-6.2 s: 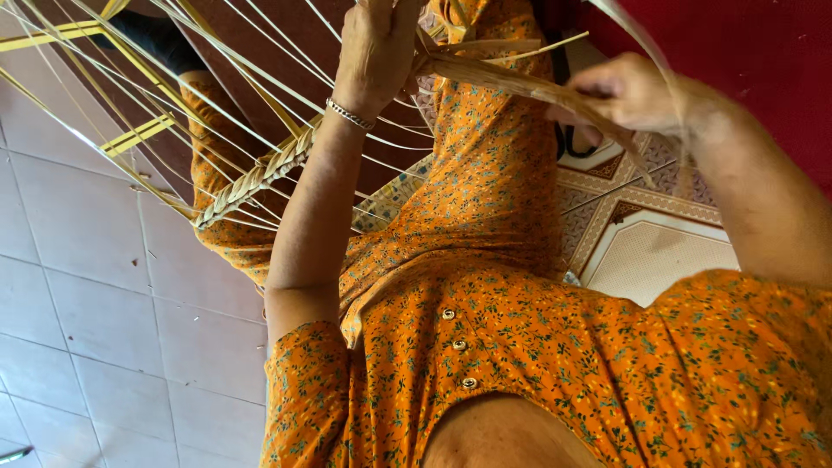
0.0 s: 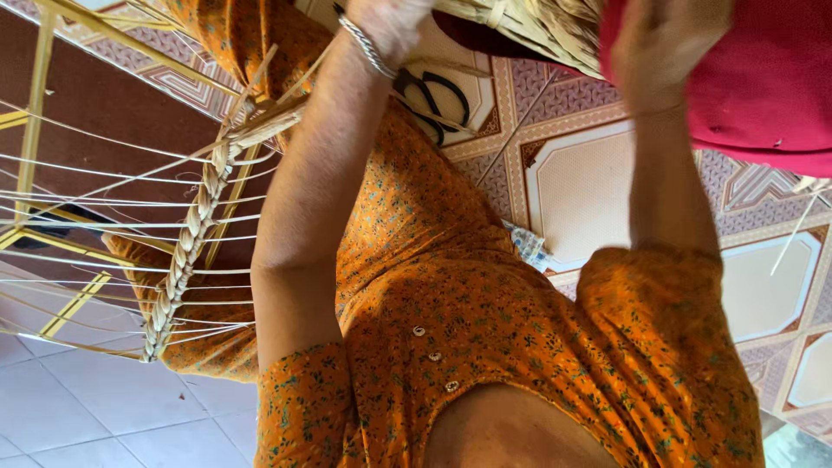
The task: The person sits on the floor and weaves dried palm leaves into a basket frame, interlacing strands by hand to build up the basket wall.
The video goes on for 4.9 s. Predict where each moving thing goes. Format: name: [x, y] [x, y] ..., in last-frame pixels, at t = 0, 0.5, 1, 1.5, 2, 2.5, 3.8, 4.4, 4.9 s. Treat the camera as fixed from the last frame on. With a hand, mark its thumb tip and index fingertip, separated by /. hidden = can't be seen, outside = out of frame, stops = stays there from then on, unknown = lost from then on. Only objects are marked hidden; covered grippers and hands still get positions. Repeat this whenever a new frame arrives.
wire basket frame with braided rim: [137, 221] [137, 221] [137, 221] [137, 221] [137, 221] [137, 221] [116, 219] [120, 220] [128, 223]
red cloth: [761, 91] [703, 141] [624, 210] stops
long dried leaf strand: hidden hidden hidden hidden hidden outside [291, 272] [308, 282] [298, 173]
brown dried leaf strands: [276, 120] [276, 120] [276, 120] [276, 120] [276, 120] [276, 120] [280, 83] hidden hidden

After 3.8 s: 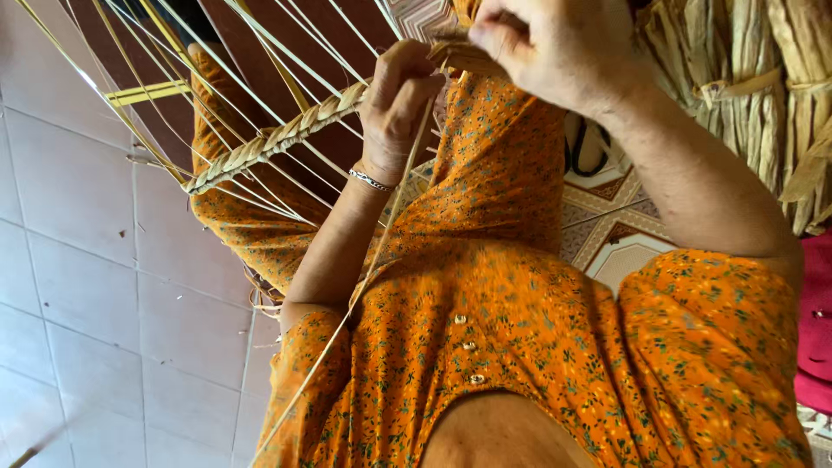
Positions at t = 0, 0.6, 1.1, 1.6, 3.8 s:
long dried leaf strand: [390, 221] [398, 238] [445, 138] [498, 27] [475, 7]
brown dried leaf strands: [465, 56] hidden hidden [491, 61] hidden
left hand: [442, 72]/[442, 73] [446, 89]/[444, 80] [434, 33]/[418, 9] [447, 22]/[424, 21] [486, 30]/[463, 25]
right hand: [479, 28]/[493, 26] [460, 54]/[482, 45] [446, 54]/[463, 33] [525, 29]/[553, 14] [517, 5]/outside

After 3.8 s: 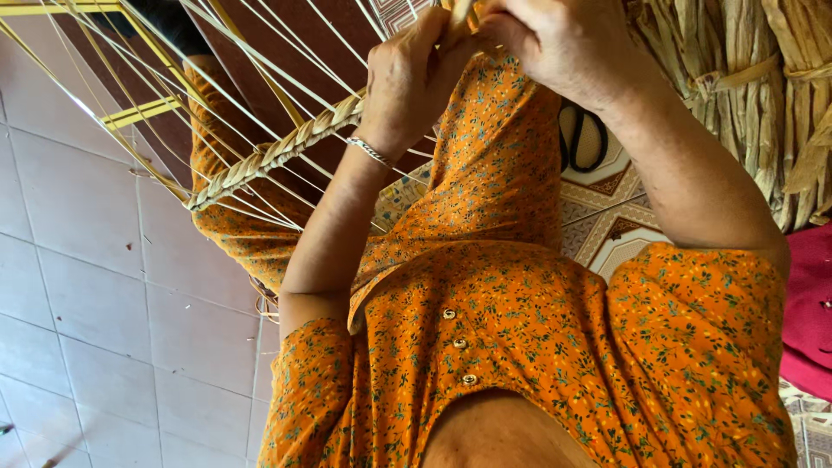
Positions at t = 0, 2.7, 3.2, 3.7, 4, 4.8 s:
wire basket frame with braided rim: [260, 110] [251, 99] [268, 94] [266, 94] [270, 93] [278, 79]
long dried leaf strand: [458, 20] [606, 62] [673, 61] outside outside [437, 184]
left hand: [470, 41]/[447, 37] outside outside outside [468, 5]/outside [479, 56]/[484, 32]

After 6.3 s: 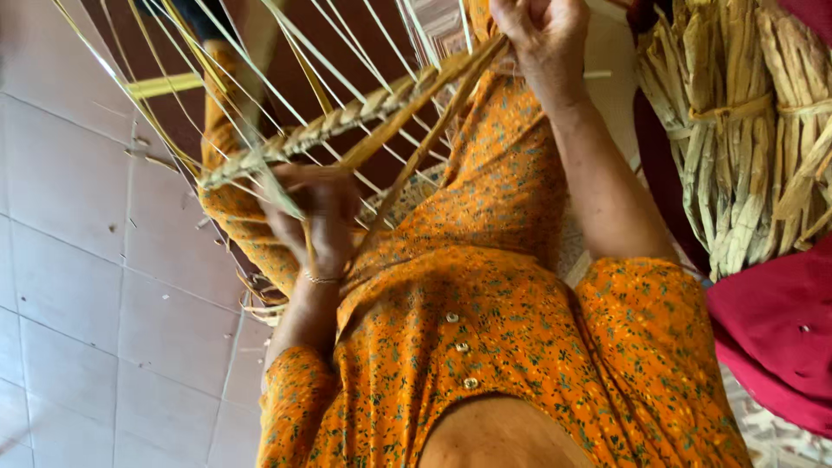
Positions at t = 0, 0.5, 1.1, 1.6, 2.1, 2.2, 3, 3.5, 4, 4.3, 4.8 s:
wire basket frame with braided rim: [293, 85] [291, 78] [269, 82] [280, 85] [274, 89] [275, 89] [257, 89] [265, 94] [265, 91] [249, 96] [264, 94]
long dried leaf strand: [370, 143] [343, 124] [388, 97] [332, 167] [394, 190] [395, 189] [284, 143] [243, 51] [292, 138] [282, 60] [389, 98]
left hand: [325, 167]/[320, 164] [293, 189]/[311, 177] [365, 20]/[406, 23] [410, 34]/[432, 38] [407, 71]/[398, 68] [401, 80]/[404, 78] [358, 95]/[366, 85] [434, 31]/[412, 30] [378, 105]/[401, 90] [375, 97]/[350, 65] [374, 113]/[361, 122]
right hand: outside/[504, 8] [490, 36]/[484, 33] [504, 23]/[489, 18] [472, 35]/[475, 26] [463, 45]/[473, 56] [457, 39]/[475, 50] [446, 54]/[441, 44] [460, 43]/[456, 34] [432, 43]/[434, 44] [420, 61]/[425, 51] unknown

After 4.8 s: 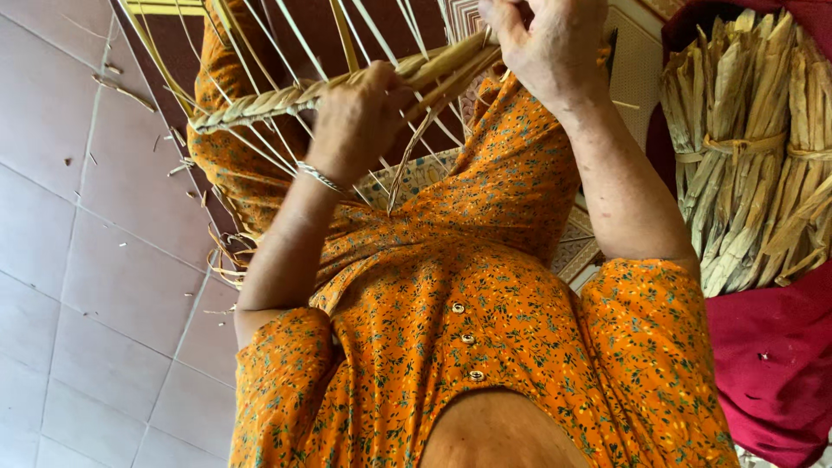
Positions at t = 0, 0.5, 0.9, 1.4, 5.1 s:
wire basket frame with braided rim: [300, 52] [316, 53] [375, 59] [313, 54] [374, 66]
long dried leaf strand: [422, 78] [317, 100] [375, 91] [328, 130] [410, 137]
left hand: [405, 92]/[389, 100] [455, 125]/[437, 73] [368, 53]/[374, 46] outside [132, 7]/outside

